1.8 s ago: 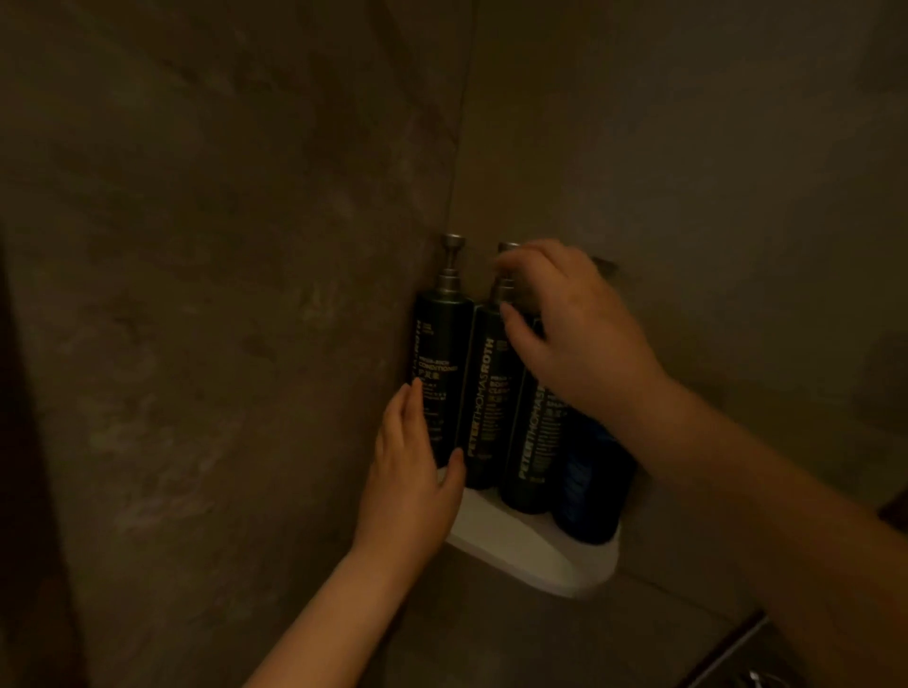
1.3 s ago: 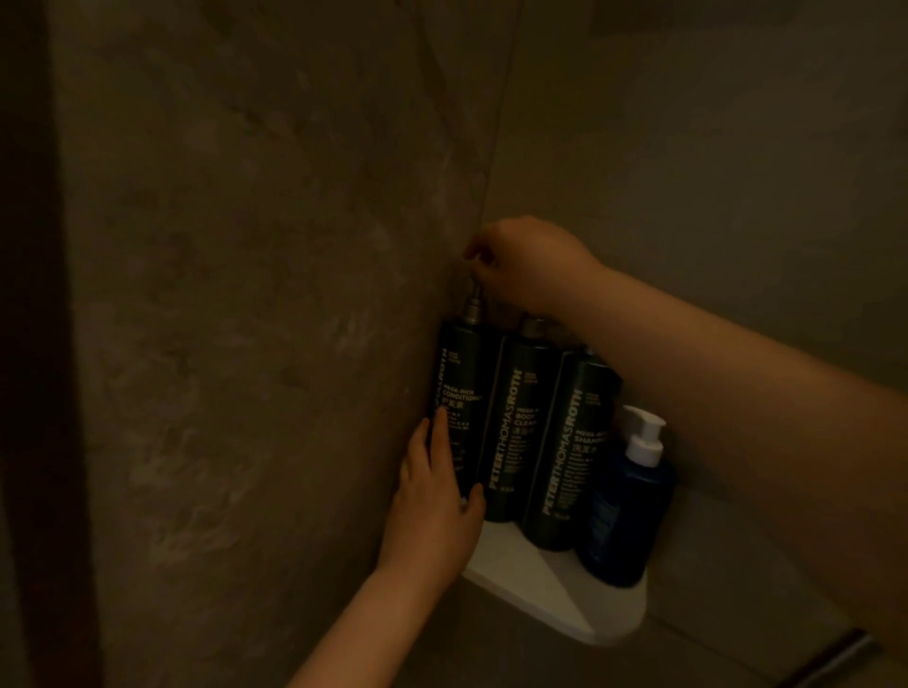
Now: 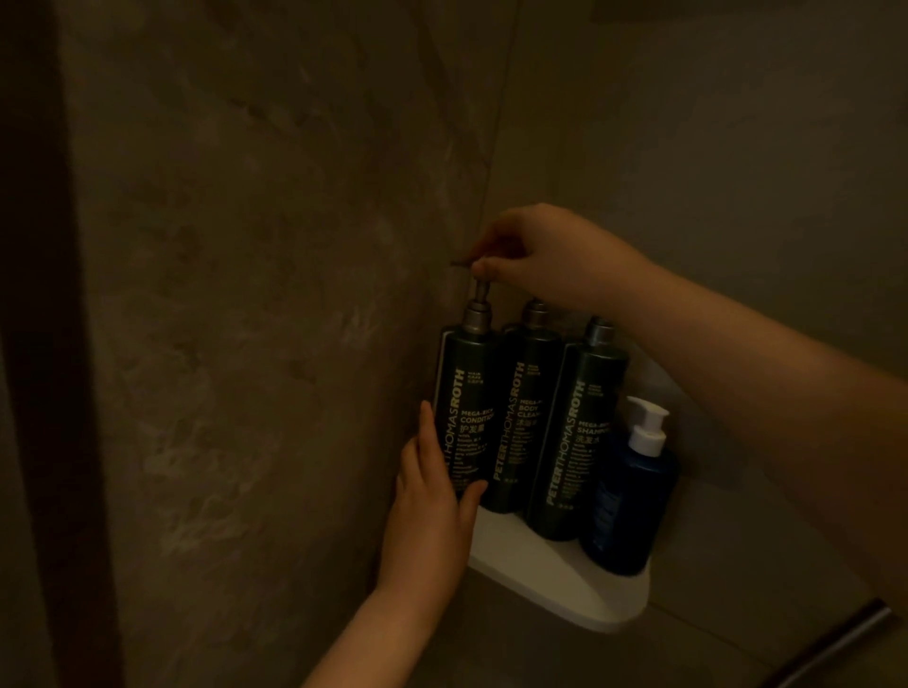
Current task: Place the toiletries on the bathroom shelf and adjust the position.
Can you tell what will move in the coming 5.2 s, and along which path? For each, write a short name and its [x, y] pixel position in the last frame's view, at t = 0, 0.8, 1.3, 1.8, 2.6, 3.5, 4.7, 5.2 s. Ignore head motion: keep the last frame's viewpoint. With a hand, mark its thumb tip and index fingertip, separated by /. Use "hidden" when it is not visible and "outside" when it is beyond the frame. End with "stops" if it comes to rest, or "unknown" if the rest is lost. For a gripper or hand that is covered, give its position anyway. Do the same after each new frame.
dark green conditioner pump bottle: [467, 413] [466, 413] [468, 415] [469, 415] [471, 416] [465, 414] [472, 389] [471, 393]
left hand: [491, 476]/[423, 403] [490, 478]/[418, 411] [496, 486]/[428, 411] [490, 491]/[427, 425] [493, 496]/[428, 422] [477, 522]/[449, 437] [479, 478]/[453, 413] [501, 487]/[473, 415]
right hand: [468, 265]/[466, 258] [485, 273]/[464, 267] [494, 275]/[470, 267] [501, 280]/[484, 266] [504, 281]/[483, 267] [506, 270]/[495, 266] [524, 255]/[487, 259] [542, 257]/[523, 260]

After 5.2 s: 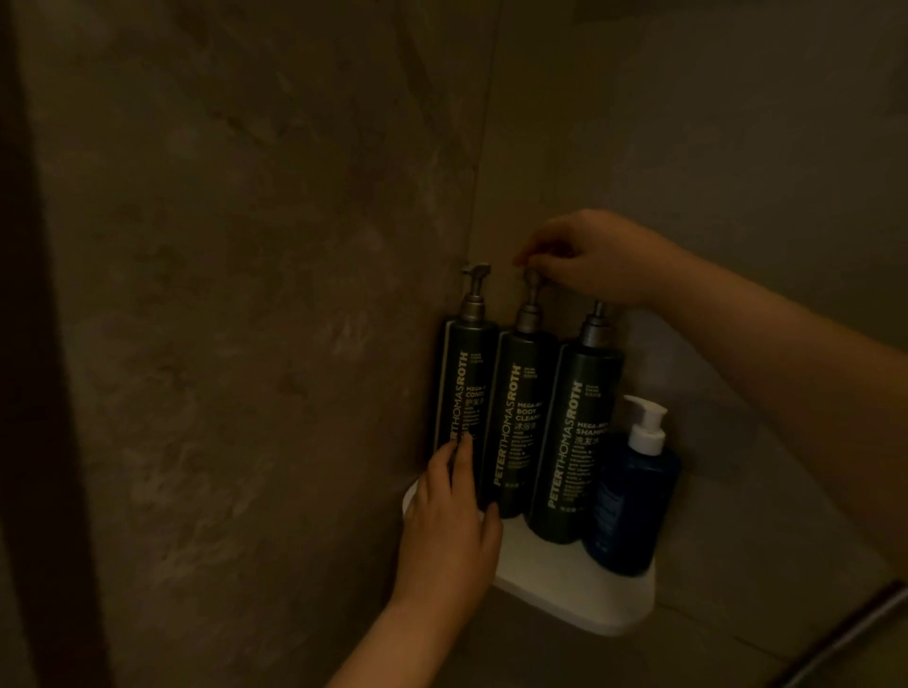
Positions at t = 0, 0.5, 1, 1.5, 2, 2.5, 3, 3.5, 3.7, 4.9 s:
dark green body cleanser pump bottle: [518, 416] [518, 422] [524, 440] [526, 443] [526, 451] [524, 450] [517, 447] stops
left hand: [499, 492]/[468, 420] [507, 489]/[473, 416] [538, 498]/[482, 415] [537, 505]/[488, 425] [541, 507]/[484, 425] [538, 507]/[483, 426] [530, 502]/[471, 420] stops
right hand: [530, 259]/[512, 263] [528, 279]/[505, 275] [536, 280]/[512, 276] [549, 280]/[529, 272] [540, 283]/[525, 258] [574, 292]/[530, 281] [547, 289]/[514, 277] [550, 292]/[516, 277] [549, 289]/[516, 273] [544, 295]/[514, 272]

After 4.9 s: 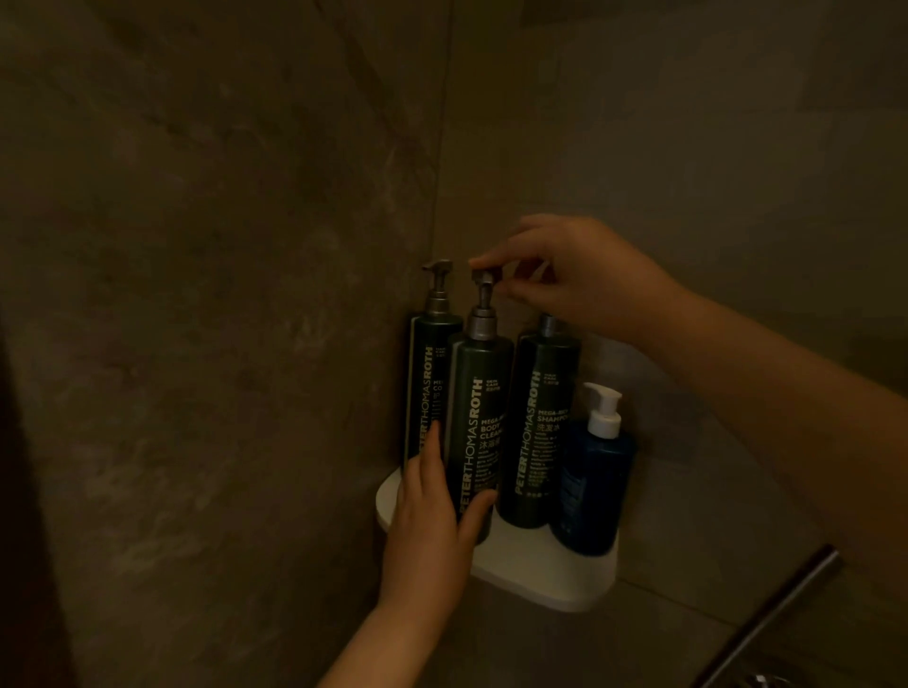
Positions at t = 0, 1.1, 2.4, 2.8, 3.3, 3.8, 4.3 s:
dark green body cleanser pump bottle: [477, 430] [480, 413] [487, 403] stops
dark green shampoo pump bottle: [539, 421] [539, 421] [543, 425] [543, 436] [544, 443] stops
left hand: [497, 486]/[438, 410] [480, 499]/[477, 428] [524, 482]/[503, 424] [546, 494]/[500, 418] [558, 517]/[506, 420] stops
right hand: [497, 286]/[468, 264] [521, 263]/[482, 258] [585, 277]/[538, 271] [563, 293]/[534, 279] [559, 285]/[532, 276] [564, 278]/[544, 272] [551, 270]/[552, 278]

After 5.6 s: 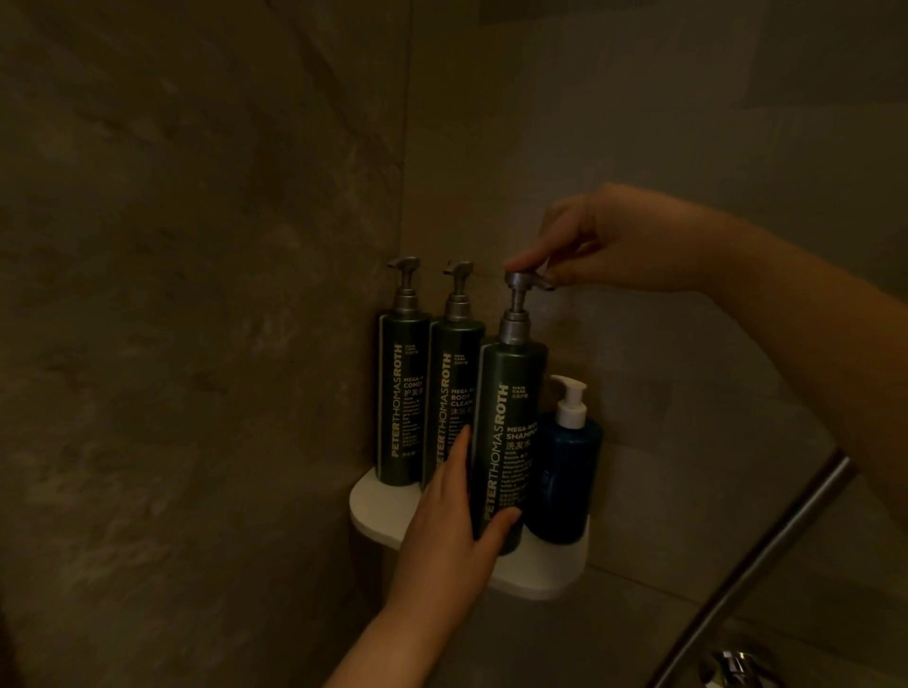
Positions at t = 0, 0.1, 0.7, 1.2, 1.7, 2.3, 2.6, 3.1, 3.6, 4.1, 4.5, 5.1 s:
dark green shampoo pump bottle: [506, 438] [506, 439] [502, 434] [503, 433] [501, 434] [500, 434] [505, 427] [507, 418] stops
blue bottle with white pump: [565, 477] [565, 477] [565, 477] [565, 477] [565, 477] [565, 477] [565, 477] [565, 477] [565, 477] [561, 485] [552, 508] [543, 500]
left hand: [520, 504]/[470, 414] [520, 505]/[467, 415] [519, 498]/[457, 416] [521, 498]/[459, 417] [520, 500]/[461, 421] [505, 520]/[477, 444] [503, 513]/[488, 433] [506, 500]/[494, 422] [517, 508]/[505, 441] [542, 524]/[524, 461] [565, 543]/[526, 456] [565, 533]/[517, 450]
right hand: [541, 284]/[502, 269] [537, 285]/[502, 270] [524, 281]/[496, 265] [522, 281]/[497, 265] [522, 281]/[495, 262] [538, 368]/[519, 345] [537, 365]/[524, 347] [547, 355]/[527, 339] [565, 385]/[547, 375] [579, 392]/[555, 385] [581, 412]/[551, 406] [556, 412]/[538, 399]

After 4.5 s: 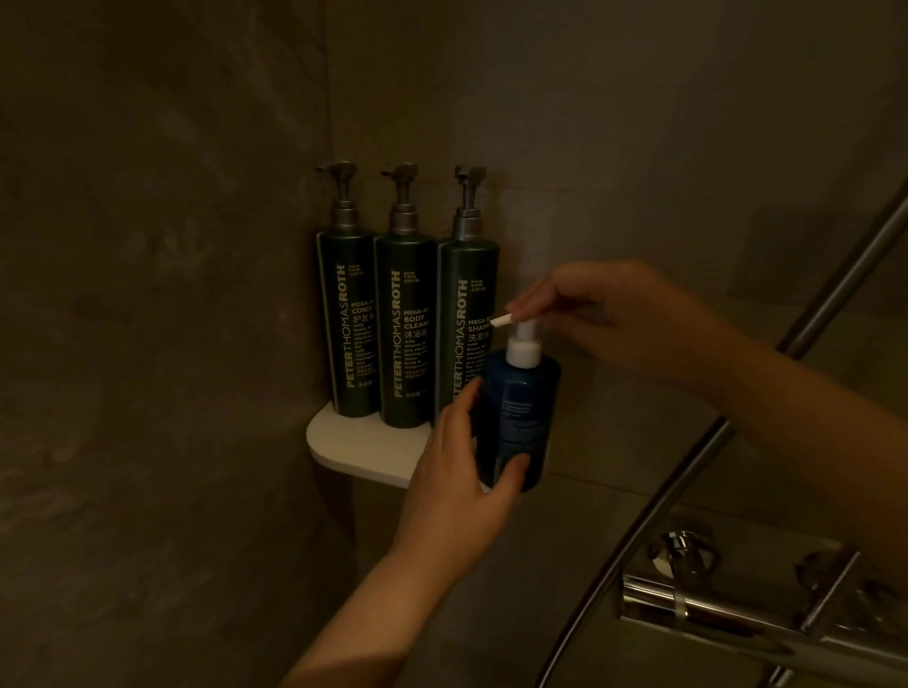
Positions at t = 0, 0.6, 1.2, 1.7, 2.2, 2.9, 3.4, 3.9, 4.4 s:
blue bottle with white pump: [515, 418] [507, 412] [506, 414] [502, 414] [496, 415] [495, 414] [495, 412] [500, 412] [519, 408]
left hand: [529, 454]/[488, 372] [529, 444]/[478, 367] [517, 451]/[470, 374] [527, 457]/[473, 389] [518, 451]/[469, 378] [519, 453]/[469, 392] [521, 452]/[466, 399] [501, 461]/[470, 402] [512, 471]/[501, 410]
right hand: [543, 322]/[512, 317] [517, 323]/[497, 311] [527, 324]/[503, 315] [529, 325]/[508, 316] [521, 324]/[500, 315] [517, 325]/[497, 313] [515, 322]/[497, 309] [524, 380]/[525, 323] [514, 441]/[543, 358]

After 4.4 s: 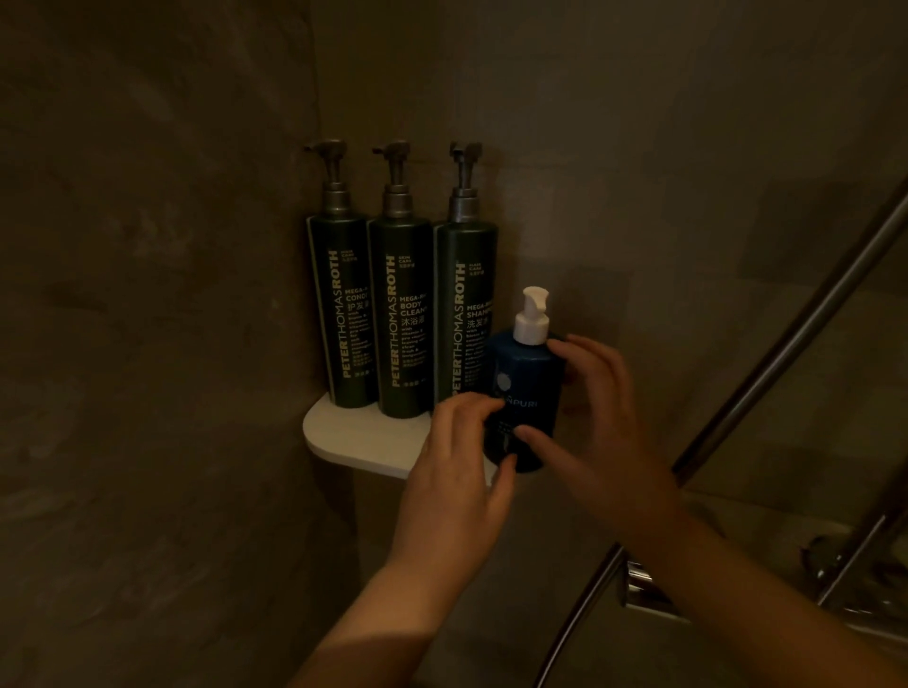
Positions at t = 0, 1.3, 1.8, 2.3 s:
blue bottle with white pump: [522, 396] [520, 375] stops
left hand: [516, 460]/[505, 398] [465, 474]/[460, 443] [451, 505]/[453, 467] [452, 531]/[455, 474]
right hand: [518, 429]/[547, 343] [519, 465]/[518, 443] [515, 501]/[508, 469] [514, 518]/[507, 474]

